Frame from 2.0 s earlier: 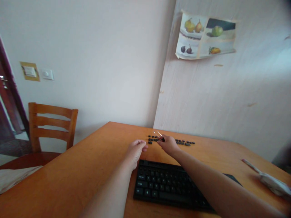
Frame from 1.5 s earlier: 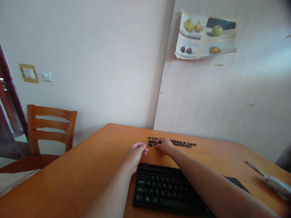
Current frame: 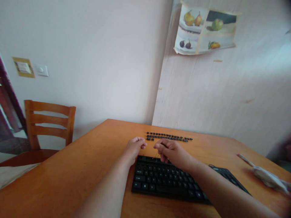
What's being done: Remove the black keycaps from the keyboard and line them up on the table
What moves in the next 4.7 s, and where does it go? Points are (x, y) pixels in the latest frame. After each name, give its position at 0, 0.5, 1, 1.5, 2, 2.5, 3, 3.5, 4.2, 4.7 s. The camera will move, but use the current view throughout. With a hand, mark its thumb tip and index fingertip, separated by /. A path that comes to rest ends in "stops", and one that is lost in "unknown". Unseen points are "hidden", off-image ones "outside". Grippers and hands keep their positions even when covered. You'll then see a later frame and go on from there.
wire keycap puller: (164, 145) (158, 158) (156, 159) (160, 158) (168, 152) (171, 150) (170, 153) (169, 152) (161, 140) (160, 140)
black keycap: hidden hidden hidden hidden (154, 158) (158, 150) (157, 147) (161, 147) (157, 139) (156, 140)
left hand: (145, 140)/(145, 142) (146, 141)/(146, 143) (146, 141)/(146, 143) (150, 146)/(150, 149) (150, 146)/(151, 149) (160, 148)/(159, 147) (158, 149)/(158, 144) (157, 145)/(156, 141) (142, 141)/(142, 144) (142, 142)/(143, 144)
right hand: (156, 145)/(156, 150) (152, 162)/(151, 162) (150, 164)/(149, 166) (151, 158)/(154, 163) (159, 150)/(161, 156) (164, 146)/(164, 151) (163, 150)/(161, 145) (164, 150)/(162, 146) (159, 140)/(158, 139) (158, 141)/(157, 140)

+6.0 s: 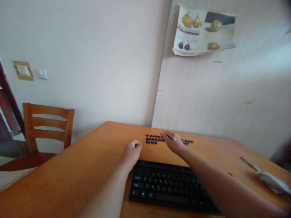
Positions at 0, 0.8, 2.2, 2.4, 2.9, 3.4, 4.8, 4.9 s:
wire keycap puller: (169, 136) (163, 158) (159, 163) (160, 162) (163, 157) (171, 149) (170, 150) (172, 146)
black keycap: hidden hidden hidden hidden hidden (159, 161) (163, 146) (164, 142)
left hand: (141, 145)/(142, 147) (142, 146)/(142, 148) (142, 147)/(143, 149) (146, 148)/(146, 151) (149, 155)/(149, 156) (149, 153)/(150, 155) (150, 144)/(149, 144) (145, 143)/(144, 145)
right hand: (163, 134)/(161, 138) (154, 159)/(157, 166) (149, 168)/(154, 173) (151, 164)/(156, 170) (157, 163)/(158, 167) (162, 151)/(164, 156) (166, 149)/(164, 145) (167, 146)/(166, 143)

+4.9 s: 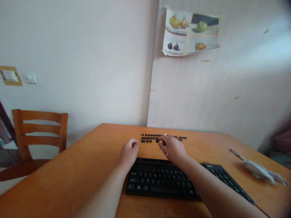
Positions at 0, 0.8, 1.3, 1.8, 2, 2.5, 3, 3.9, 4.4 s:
wire keycap puller: (165, 144) (158, 142) (158, 142) (158, 143) (161, 139) (194, 132) (176, 148) (159, 159) (158, 160)
right hand: (160, 144)/(159, 141) (157, 142)/(156, 142) (156, 142)/(156, 142) (156, 142)/(155, 141) (157, 139)/(157, 138) (183, 131)/(180, 132) (168, 147)/(169, 152) (153, 160)/(156, 166) (152, 163)/(155, 168)

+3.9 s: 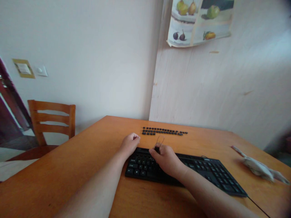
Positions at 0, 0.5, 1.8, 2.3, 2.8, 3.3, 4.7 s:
wire keycap puller: (157, 149) (156, 151) (166, 144) (163, 150) (170, 135) (164, 131) (158, 134)
black keycap: hidden hidden (155, 147) (154, 144) (163, 134) (158, 139) (153, 136)
left hand: (139, 138)/(139, 141) (141, 138)/(142, 141) (156, 148)/(155, 143) (156, 147)/(154, 139) (138, 136)/(138, 138) (137, 137)/(137, 140) (141, 136)/(141, 137)
right hand: (151, 150)/(153, 155) (150, 153)/(153, 157) (159, 141)/(158, 146) (158, 149)/(155, 145) (166, 135)/(165, 134) (161, 131)/(161, 133) (155, 138)/(154, 139)

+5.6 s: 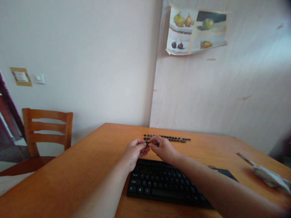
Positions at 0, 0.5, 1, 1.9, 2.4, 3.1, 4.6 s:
wire keycap puller: (157, 144) (156, 145) (156, 146) (163, 140) (163, 140) (165, 138) (227, 151)
black keycap: (147, 143) (148, 144) (148, 144) (160, 142) stops
left hand: (148, 144)/(145, 144) (148, 144)/(146, 145) (148, 144)/(147, 146) (136, 143)/(136, 144) (136, 144)/(136, 145) (136, 144)/(136, 145) (141, 143)/(138, 146)
right hand: (152, 146)/(150, 143) (150, 145)/(149, 146) (149, 146)/(149, 146) (162, 143)/(162, 143) (161, 143)/(160, 143) (162, 140)/(164, 141) (220, 145)/(215, 147)

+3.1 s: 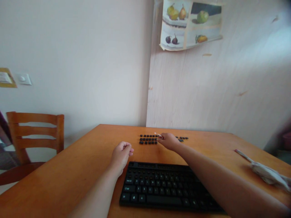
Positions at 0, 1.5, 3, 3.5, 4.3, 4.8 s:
wire keycap puller: (162, 137) (225, 150) (209, 155) (186, 162) (166, 165) (160, 169)
left hand: (131, 146)/(131, 147) (135, 146)/(133, 148) (139, 147)/(138, 152) (142, 150)/(141, 154) (147, 154)/(145, 157) (148, 155)/(146, 158)
right hand: (159, 140)/(161, 141) (218, 144)/(213, 146) (201, 152)/(198, 153) (181, 165)/(179, 164) (161, 167)/(163, 173) (156, 172)/(161, 179)

